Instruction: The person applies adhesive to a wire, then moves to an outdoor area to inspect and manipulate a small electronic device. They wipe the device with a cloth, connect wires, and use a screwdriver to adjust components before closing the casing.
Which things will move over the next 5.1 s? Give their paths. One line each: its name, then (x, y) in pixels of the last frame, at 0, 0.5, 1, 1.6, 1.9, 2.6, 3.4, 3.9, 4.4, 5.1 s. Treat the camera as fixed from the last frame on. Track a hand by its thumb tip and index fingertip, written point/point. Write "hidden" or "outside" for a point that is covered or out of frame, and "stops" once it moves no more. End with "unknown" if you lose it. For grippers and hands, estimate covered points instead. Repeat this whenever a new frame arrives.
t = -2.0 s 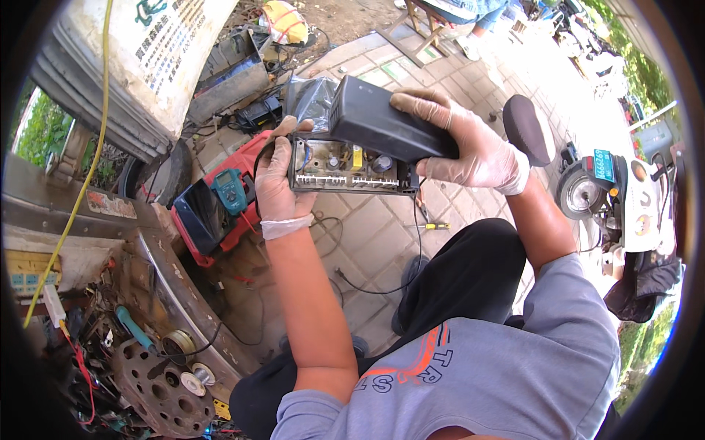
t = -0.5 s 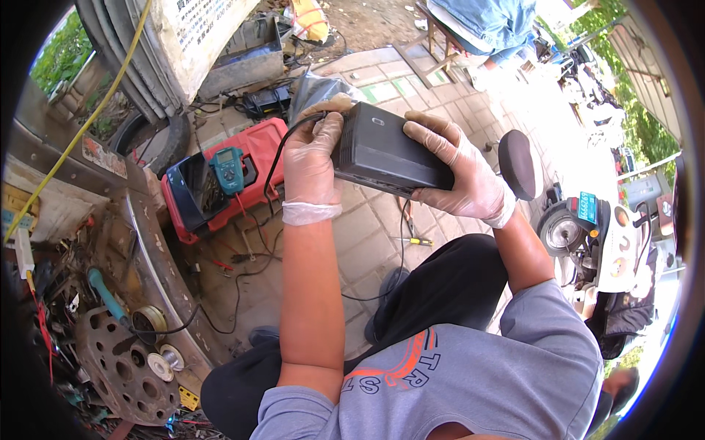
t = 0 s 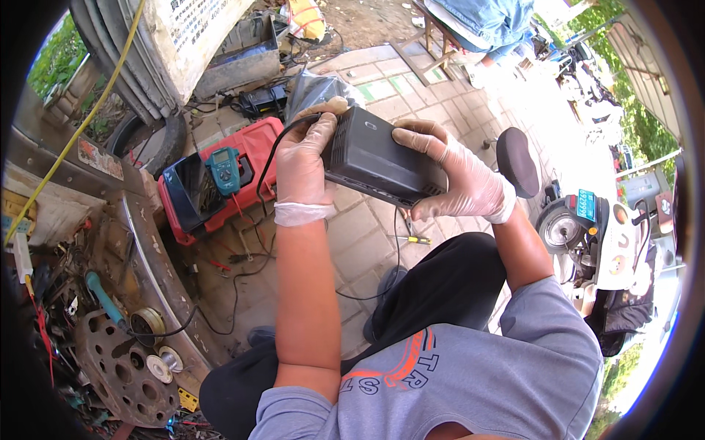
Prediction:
black charger body with cords: (380, 167) (372, 189) (382, 166) (378, 163) (356, 149) (304, 132) (353, 147) (365, 165) (382, 161) (389, 167)
black plastic charger cover: (388, 154) (382, 175) (389, 155) (383, 154) (358, 145) (314, 116) (370, 129) (376, 151) (388, 151) (393, 153)
left hand: (329, 115)/(332, 106) (328, 115)/(341, 115) (380, 125)/(364, 120) (373, 131)/(366, 123) (355, 132)/(348, 120) (272, 138)/(291, 104) (334, 177)/(331, 104) (319, 153)/(339, 121) (374, 156)/(374, 138) (436, 193)/(397, 114)
right hand: (412, 205)/(400, 132) (387, 162)/(375, 168) (388, 127)/(379, 147) (382, 133)/(373, 146) (376, 143)/(374, 152) (381, 180)/(381, 140) (369, 197)/(380, 129) (359, 207)/(366, 134) (365, 190)/(376, 131) (389, 191)/(396, 147)

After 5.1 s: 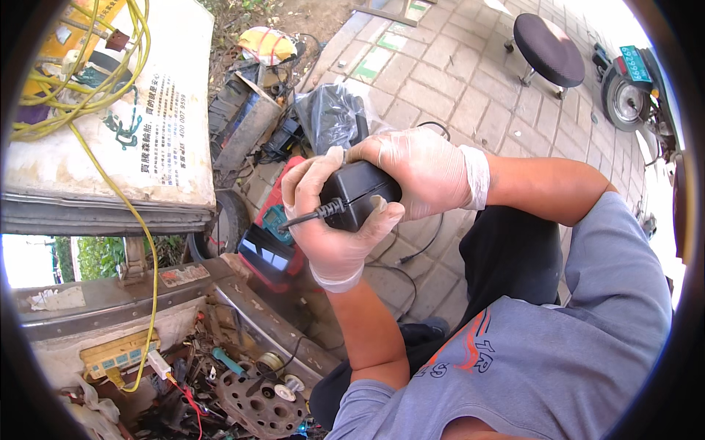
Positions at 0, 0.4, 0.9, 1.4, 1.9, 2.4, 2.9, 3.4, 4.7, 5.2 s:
black charger body with cords: (359, 198) (371, 198) (341, 159) (391, 176) (434, 246) (430, 265) (418, 266) (407, 254) (428, 254) (438, 252)
left hand: (408, 206)/(330, 152) (357, 189)/(341, 158) (373, 139)/(355, 135) (362, 167)/(360, 162) (425, 231)/(418, 232) (420, 254)/(419, 250) (409, 259)/(404, 253) (398, 250)/(388, 243) (419, 245)/(414, 237) (434, 244)/(423, 235)
right hand: (383, 208)/(367, 163) (387, 213)/(372, 169) (377, 183)/(356, 141) (386, 171)/(389, 147) (371, 239)/(370, 240) (367, 238)/(366, 236) (377, 242)/(380, 237) (390, 242)/(397, 233) (343, 260)/(342, 256) (352, 264)/(351, 261)

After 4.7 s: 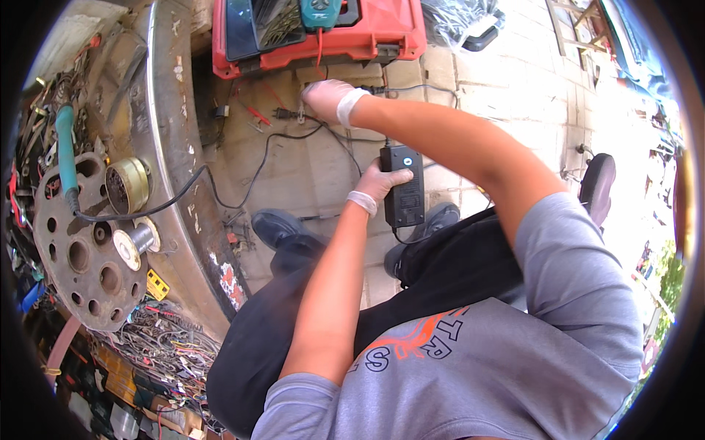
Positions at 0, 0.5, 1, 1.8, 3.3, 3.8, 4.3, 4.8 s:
black charger body with cords: (403, 186) (410, 194) (430, 179) (504, 126) (472, 54) (449, 56) outside (567, 66)
yellow and black screwdriver: (483, 190) (483, 190) (483, 190) (483, 190) (483, 190) (493, 194) (497, 167) hidden
small metal screw: hidden hidden hidden (548, 114) (472, 74) (448, 88) outside (568, 118)
left hand: (409, 172)/(402, 158) (419, 185)/(408, 164) (440, 203)/(427, 175) (505, 106)/(498, 76) (475, 7)/(473, 11) (443, 10)/(447, 16) unknown
right hand: (315, 106)/(316, 101) (317, 118)/(315, 114) (352, 222)/(350, 219) (554, 123)/(546, 108) (514, 182)/(513, 175) (488, 199)/(491, 197) (489, 167)/(489, 166) unknown

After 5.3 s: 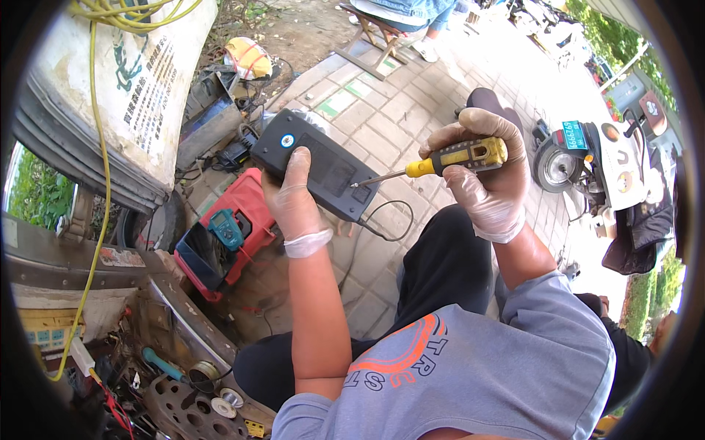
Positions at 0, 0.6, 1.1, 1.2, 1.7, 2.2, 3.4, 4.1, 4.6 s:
black charger body with cords: (316, 166) (324, 163) (309, 162) (307, 161) (296, 167) (303, 167) (292, 169) (303, 170) (301, 168)
yellow and black screwdriver: (449, 161) (456, 158) (415, 148) (416, 144) (407, 158) (407, 160) (399, 168) (407, 168) (398, 164)
small metal screw: (355, 185) (370, 181) hidden hidden hidden hidden hidden hidden hidden
left hand: (300, 149)/(285, 138) (313, 147)/(291, 140) (300, 145)/(279, 145) (297, 147)/(278, 147) (286, 153)/(264, 154) (292, 151)/(271, 152) (286, 149)/(262, 154) (296, 153)/(274, 152) (294, 151)/(274, 152)
right hand: (442, 178)/(464, 117) (441, 172)/(439, 115) (409, 152)/(401, 128) (406, 147)/(397, 125) (397, 164)/(382, 140) (400, 162)/(391, 135) (392, 172)/(378, 137) (396, 175)/(384, 134) (391, 173)/(383, 144)

